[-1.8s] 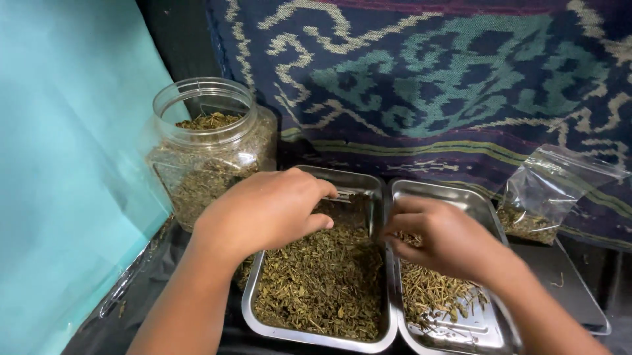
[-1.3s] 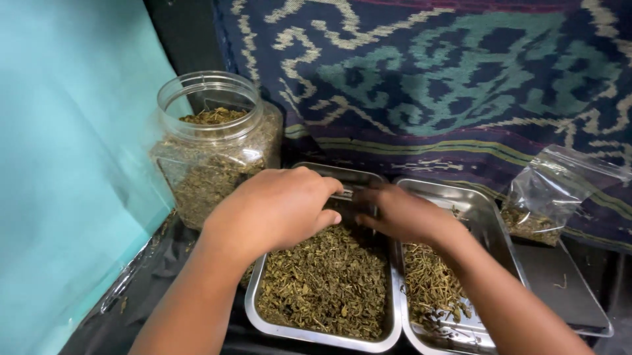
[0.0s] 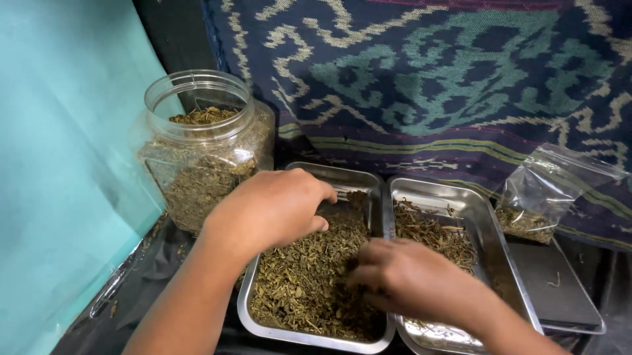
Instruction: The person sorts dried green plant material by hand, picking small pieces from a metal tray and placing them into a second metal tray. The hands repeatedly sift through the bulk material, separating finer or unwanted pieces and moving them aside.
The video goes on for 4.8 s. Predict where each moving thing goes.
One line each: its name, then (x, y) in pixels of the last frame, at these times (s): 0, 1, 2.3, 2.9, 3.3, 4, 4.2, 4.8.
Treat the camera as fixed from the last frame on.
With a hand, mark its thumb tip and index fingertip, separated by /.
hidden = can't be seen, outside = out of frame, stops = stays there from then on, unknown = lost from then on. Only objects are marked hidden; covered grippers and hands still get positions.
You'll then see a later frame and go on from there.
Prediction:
left hand: (324, 231)/(335, 198) (325, 222)/(330, 188) (368, 220)/(350, 219) (233, 86)/(220, 112) (252, 84)/(232, 53) (310, 129)/(303, 101) (309, 131)/(302, 102) (314, 135)/(307, 106)
right hand: (370, 296)/(349, 283) (323, 324)/(328, 308) (373, 216)/(364, 216) (319, 208)/(318, 193) (277, 230)/(281, 227) (302, 229)/(333, 240) (291, 266)/(314, 212) (309, 250)/(302, 230)

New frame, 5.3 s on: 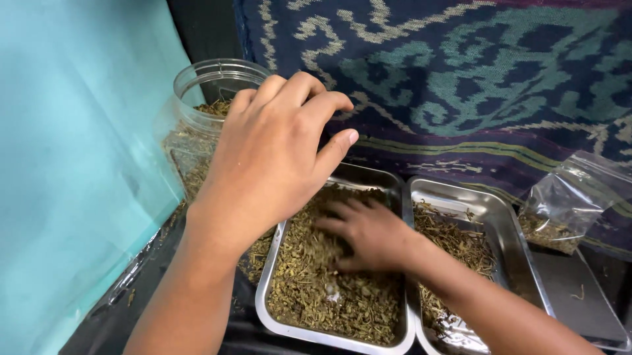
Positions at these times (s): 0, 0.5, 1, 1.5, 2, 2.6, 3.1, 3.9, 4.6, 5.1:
left hand: (352, 132)/(344, 102) (353, 135)/(344, 104) (361, 143)/(349, 106) (363, 146)/(351, 109) (362, 148)/(350, 113) (363, 147)/(352, 113) (363, 148)/(350, 113) (360, 148)/(350, 113) (364, 150)/(351, 115) (360, 153)/(348, 113)
right hand: (335, 268)/(312, 222) (314, 304)/(311, 288) (362, 293)/(321, 232) (368, 228)/(345, 216) (388, 271)/(367, 218) (414, 268)/(417, 257) (428, 253)/(419, 245) (443, 300)/(416, 258) (388, 287)/(390, 275) (365, 326)/(359, 317)

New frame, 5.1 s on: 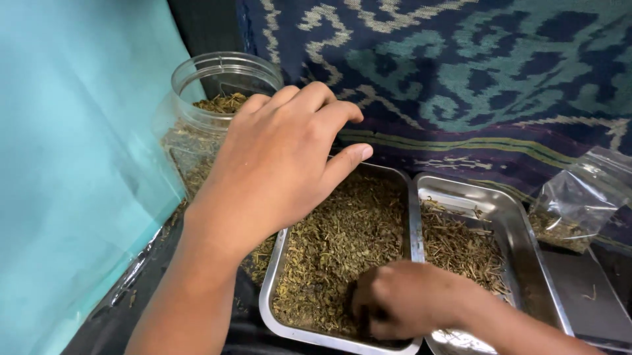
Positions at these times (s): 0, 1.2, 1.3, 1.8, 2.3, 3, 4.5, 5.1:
left hand: (369, 151)/(356, 109) (360, 213)/(355, 194) (357, 213)/(353, 198) (332, 199)/(331, 202) (329, 190)/(326, 202) (341, 211)/(338, 204) (356, 218)/(341, 204) (348, 198)/(337, 203)
right hand: (371, 328)/(365, 318) (383, 208)/(381, 196) (391, 218)/(385, 205) (380, 235)/(381, 222) (350, 235)/(352, 227) (415, 265)/(400, 246) (351, 298)/(362, 297) (385, 240)/(386, 218)

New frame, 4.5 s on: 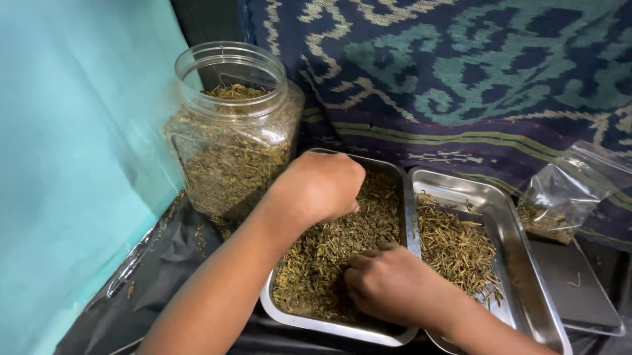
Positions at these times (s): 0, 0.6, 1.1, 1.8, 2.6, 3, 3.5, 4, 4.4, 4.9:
pinch of dried green leaves: hidden hidden hidden (352, 174) (240, 90) hidden hidden hidden hidden hidden
left hand: (355, 208)/(341, 195) (347, 190)/(335, 195) (345, 203)/(343, 206) (364, 191)/(362, 180) (245, 85)/(253, 88) (333, 85)/(288, 81) (368, 189)/(371, 156) (375, 188)/(369, 167) (373, 181)/(358, 171) (370, 179)/(357, 171)
right hand: (350, 287)/(361, 287) (382, 231)/(384, 210) (390, 240)/(389, 222) (387, 241)/(386, 229) (343, 234)/(346, 231) (390, 223)/(398, 228) (334, 226)/(337, 205) (440, 235)/(431, 232) (371, 230)/(369, 219) (443, 221)/(425, 223)

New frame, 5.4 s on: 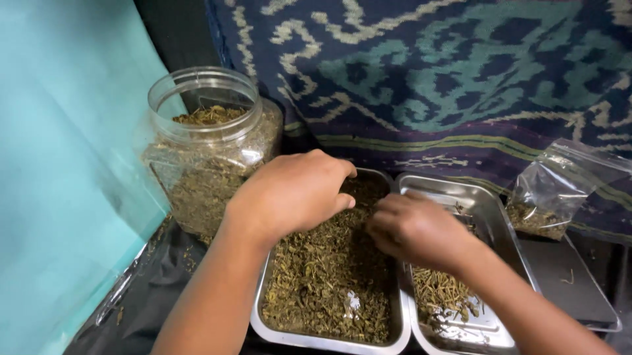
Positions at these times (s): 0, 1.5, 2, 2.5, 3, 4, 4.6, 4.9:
handful of dried green leaves: hidden hidden hidden hidden hidden hidden (382, 171) (395, 158)
left hand: (346, 190)/(340, 175) (348, 199)/(351, 173) (346, 195)/(338, 176) (348, 192)/(336, 183) (348, 192)/(332, 186) (346, 198)/(330, 192) (349, 193)/(349, 160) (355, 182)/(358, 138)
right hand: (376, 242)/(380, 230) (323, 272)/(333, 263) (410, 246)/(419, 251) (369, 217)/(363, 193) (342, 203)/(340, 207) (347, 274)/(316, 220) (364, 200)/(369, 164) (379, 181)/(389, 144)

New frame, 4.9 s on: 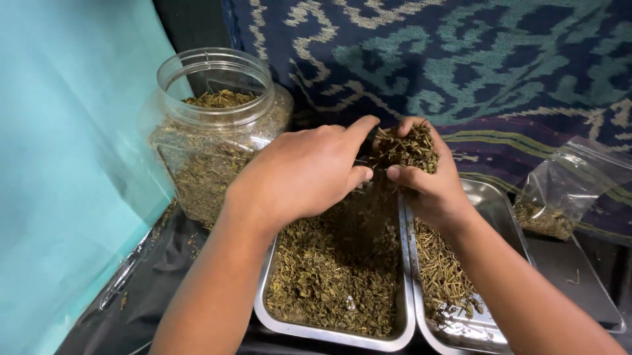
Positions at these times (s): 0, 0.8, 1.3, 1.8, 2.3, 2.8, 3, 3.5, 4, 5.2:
handful of dried green leaves: (408, 150) (415, 144) (390, 170) hidden hidden hidden hidden hidden hidden hidden
left hand: (367, 173)/(372, 128) (360, 169)/(364, 135) (364, 172)/(363, 141) (362, 182)/(360, 152) (360, 222)/(363, 198) (338, 232)/(332, 217) (337, 237)/(331, 227) (332, 230)/(336, 243) (332, 255)/(337, 257) (378, 261)/(380, 243)
right hand: (390, 173)/(402, 136) (403, 166)/(410, 129) (399, 170)/(401, 150) (380, 226)/(382, 206) (367, 282)/(356, 253) (354, 272)/(358, 266) (378, 258)/(383, 252) (388, 277)/(392, 250) (385, 283)/(386, 257) (386, 257)/(389, 255)

